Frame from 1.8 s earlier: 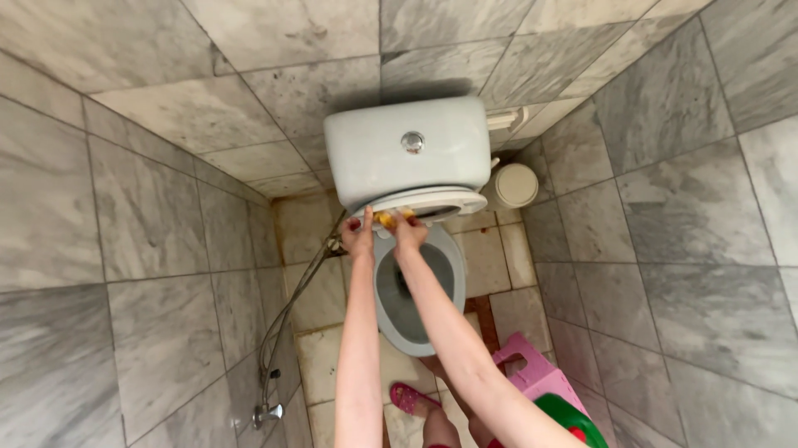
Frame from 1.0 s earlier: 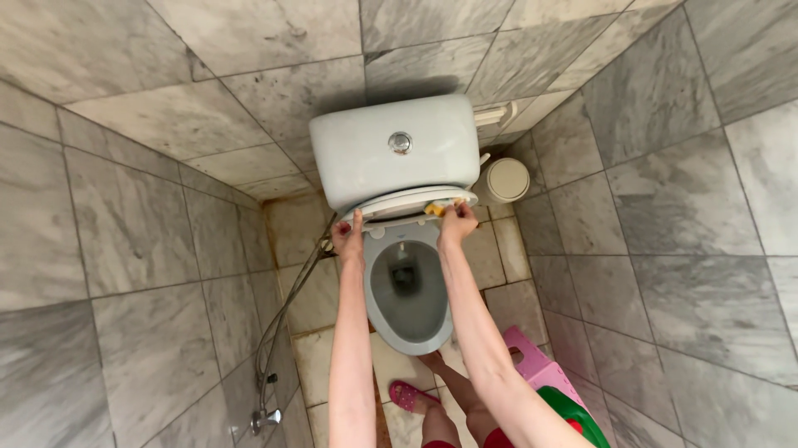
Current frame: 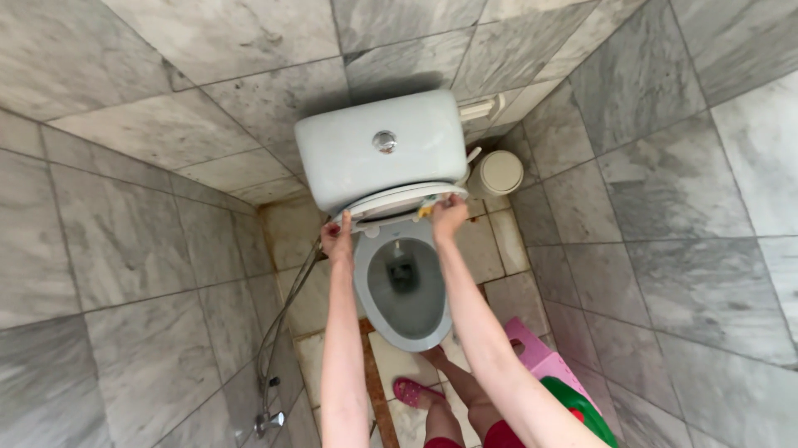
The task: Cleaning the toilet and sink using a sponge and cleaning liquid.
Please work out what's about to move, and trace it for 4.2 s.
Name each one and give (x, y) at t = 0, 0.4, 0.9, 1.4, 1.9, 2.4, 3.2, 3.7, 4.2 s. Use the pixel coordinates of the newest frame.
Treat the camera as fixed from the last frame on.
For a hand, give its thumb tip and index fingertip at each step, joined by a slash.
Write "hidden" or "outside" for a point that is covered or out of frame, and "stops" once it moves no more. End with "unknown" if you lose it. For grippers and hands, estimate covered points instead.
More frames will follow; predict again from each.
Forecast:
yellow sponge: (429, 208) (432, 229) (444, 207) (447, 214) (453, 216) (461, 215) (453, 224) (351, 236) (377, 252)
right hand: (443, 203)/(440, 204) (437, 223)/(432, 222) (456, 207)/(457, 202) (454, 208)/(454, 205) (463, 208)/(464, 204) (468, 208)/(463, 205) (460, 220)/(455, 219) (349, 230)/(340, 233) (379, 243)/(375, 243)

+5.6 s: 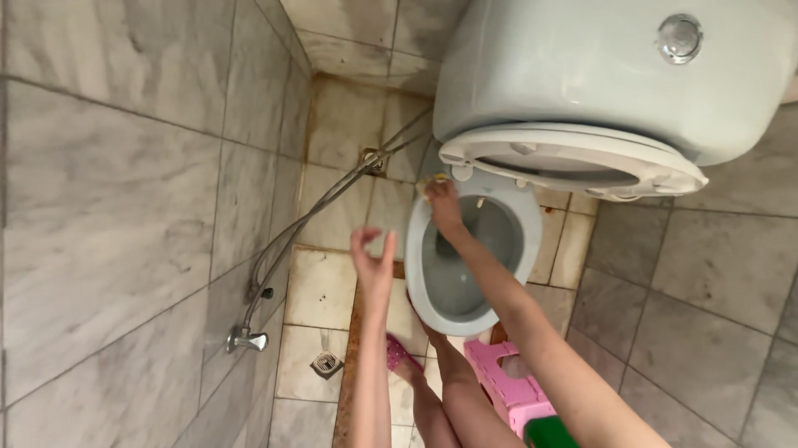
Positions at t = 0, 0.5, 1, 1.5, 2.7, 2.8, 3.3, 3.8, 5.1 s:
yellow sponge: (431, 185) (426, 182) (413, 300) (426, 292) (530, 210) (532, 239) (504, 199) (475, 315) (500, 279)
left hand: (393, 235)/(378, 231) (379, 297)/(375, 297) (382, 327)/(379, 325) (397, 359)/(396, 357) (447, 325)/(441, 324) (449, 318)/(443, 316) (461, 297)/(452, 297) (455, 303)/(449, 303) (475, 314)/(467, 311)
right hand: (436, 206)/(425, 189) (427, 186)/(422, 182) (412, 323)/(408, 315) (432, 310)/(434, 298) (527, 215)/(534, 216) (526, 243)/(533, 247) (499, 209)/(506, 201) (482, 320)/(472, 307) (502, 280)/(501, 278)

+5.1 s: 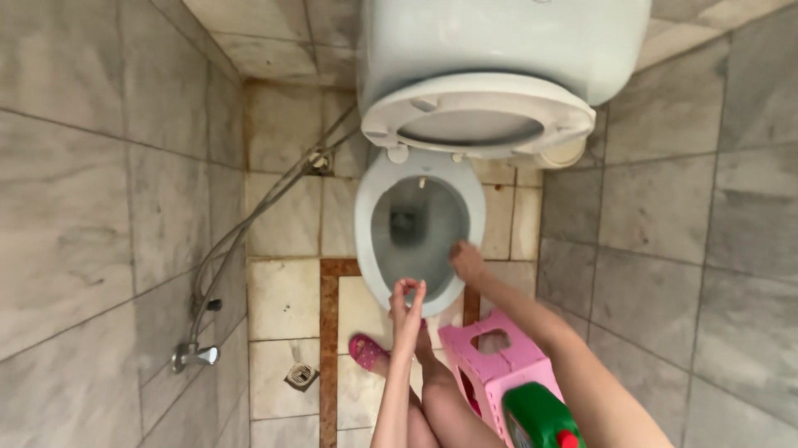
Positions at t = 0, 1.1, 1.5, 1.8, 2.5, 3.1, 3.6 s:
yellow sponge: (455, 253) (467, 228) (407, 306) (393, 304) (380, 199) (389, 302) (464, 209)
left hand: (423, 283)/(416, 282) (428, 292)/(420, 292) (394, 314)/(390, 315) (364, 312)/(360, 311) (359, 296)/(356, 295) (367, 293)/(363, 293) (420, 297)/(411, 295)
right hand: (456, 253)/(456, 251) (472, 245)/(461, 241) (405, 321)/(408, 305) (389, 306)/(389, 297) (395, 179)/(400, 179) (384, 298)/(387, 290) (463, 219)/(464, 214)

